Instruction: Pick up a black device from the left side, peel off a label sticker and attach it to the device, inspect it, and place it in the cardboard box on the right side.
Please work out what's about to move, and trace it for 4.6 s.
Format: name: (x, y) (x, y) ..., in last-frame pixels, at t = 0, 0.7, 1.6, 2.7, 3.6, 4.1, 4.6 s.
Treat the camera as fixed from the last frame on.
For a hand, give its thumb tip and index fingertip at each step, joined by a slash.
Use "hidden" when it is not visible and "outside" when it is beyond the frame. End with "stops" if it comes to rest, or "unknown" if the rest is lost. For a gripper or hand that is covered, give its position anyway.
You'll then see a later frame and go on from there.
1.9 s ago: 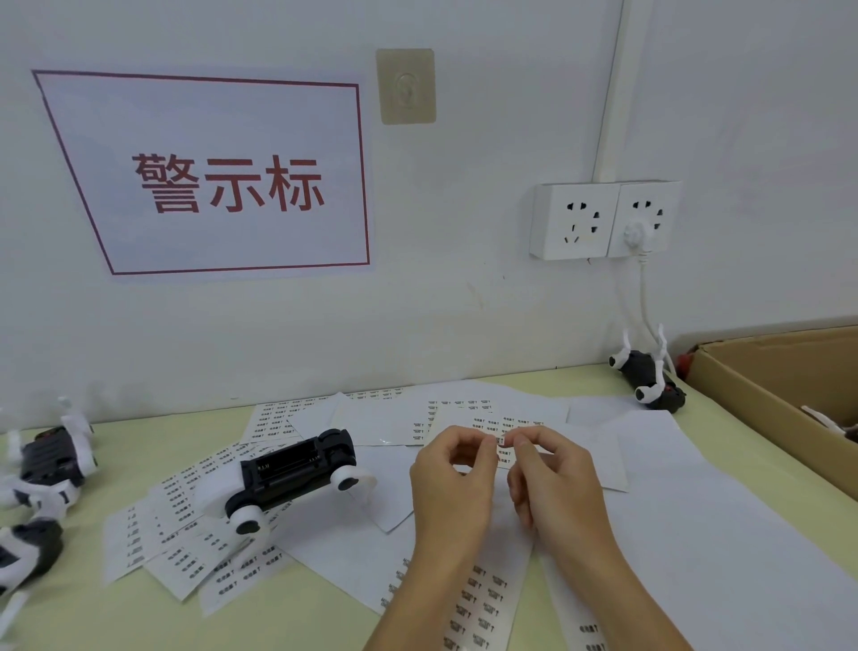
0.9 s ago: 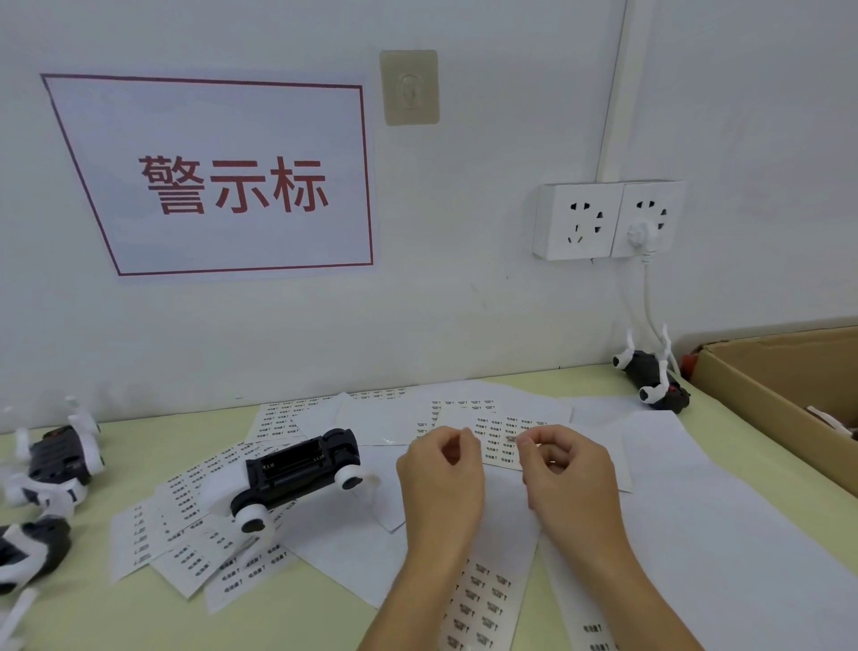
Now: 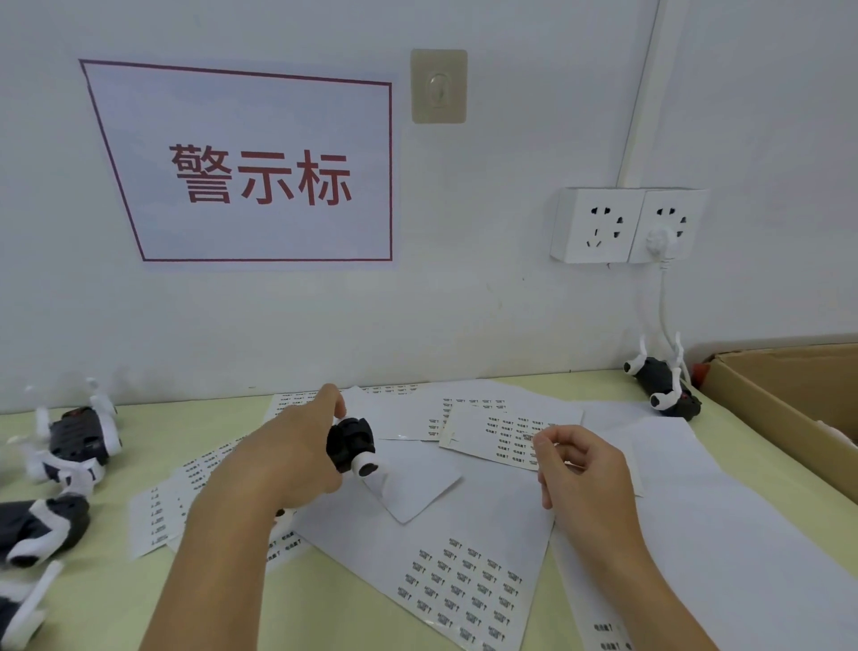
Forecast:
black robot dog toy with white legs: (335, 450) (472, 461) stops
small white label sticker: (532, 439) (547, 424) (491, 422) (487, 437) hidden hidden hidden
left hand: (331, 472)/(343, 417) (499, 458)/(483, 399) (489, 451)/(490, 394) (494, 453)/(493, 391) (494, 438)/(490, 388) stops
right hand: (538, 437)/(532, 449) (554, 426)/(547, 437) (490, 414)/(493, 421) (487, 424)/(491, 433) (487, 420)/(487, 429) (484, 423)/(486, 430) (478, 420)/(481, 425)

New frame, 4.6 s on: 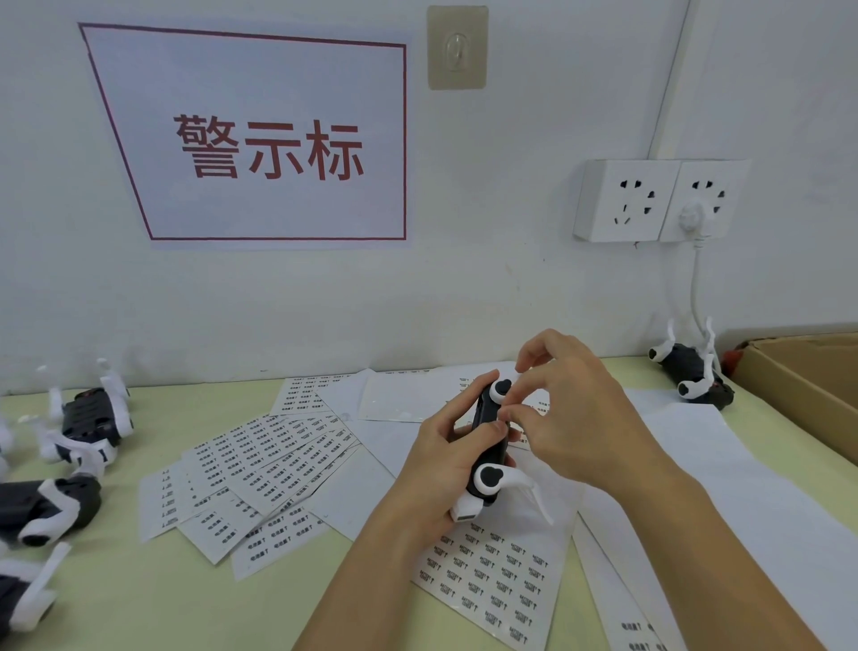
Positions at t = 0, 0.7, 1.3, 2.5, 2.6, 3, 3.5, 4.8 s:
black robot dog toy with white legs: (487, 446) (487, 448) (484, 448) (481, 443) (481, 442) (485, 444) (483, 443) (496, 389)
small white label sticker: hidden hidden hidden (493, 413) (493, 414) (494, 413) (495, 411) (513, 392)
left hand: (507, 425)/(506, 372) (509, 426)/(506, 372) (505, 426)/(507, 373) (498, 418)/(501, 368) (494, 415)/(502, 370) (499, 414)/(506, 369) (493, 417)/(505, 369) (465, 374)/(463, 372)
right hand: (497, 406)/(500, 412) (497, 407)/(515, 405) (497, 416)/(494, 399) (491, 419)/(487, 398) (487, 422)/(485, 399) (491, 411)/(485, 400) (492, 424)/(482, 401) (527, 382)/(532, 381)

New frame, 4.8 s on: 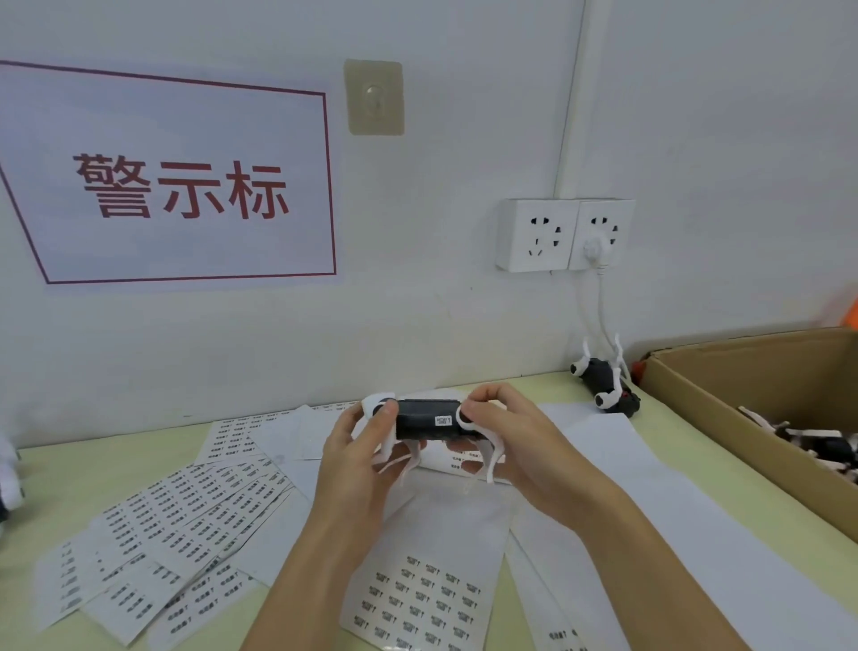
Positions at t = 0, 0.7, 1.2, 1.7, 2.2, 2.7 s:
black robot dog toy with white legs: (428, 419) (735, 445) outside hidden hidden hidden
small white label sticker: (444, 420) (758, 454) hidden hidden hidden hidden
left hand: (397, 407)/(398, 404) (577, 527)/(595, 521) (658, 543)/(637, 554) unknown
right hand: (456, 410)/(461, 408) (752, 454)/(716, 452) outside unknown

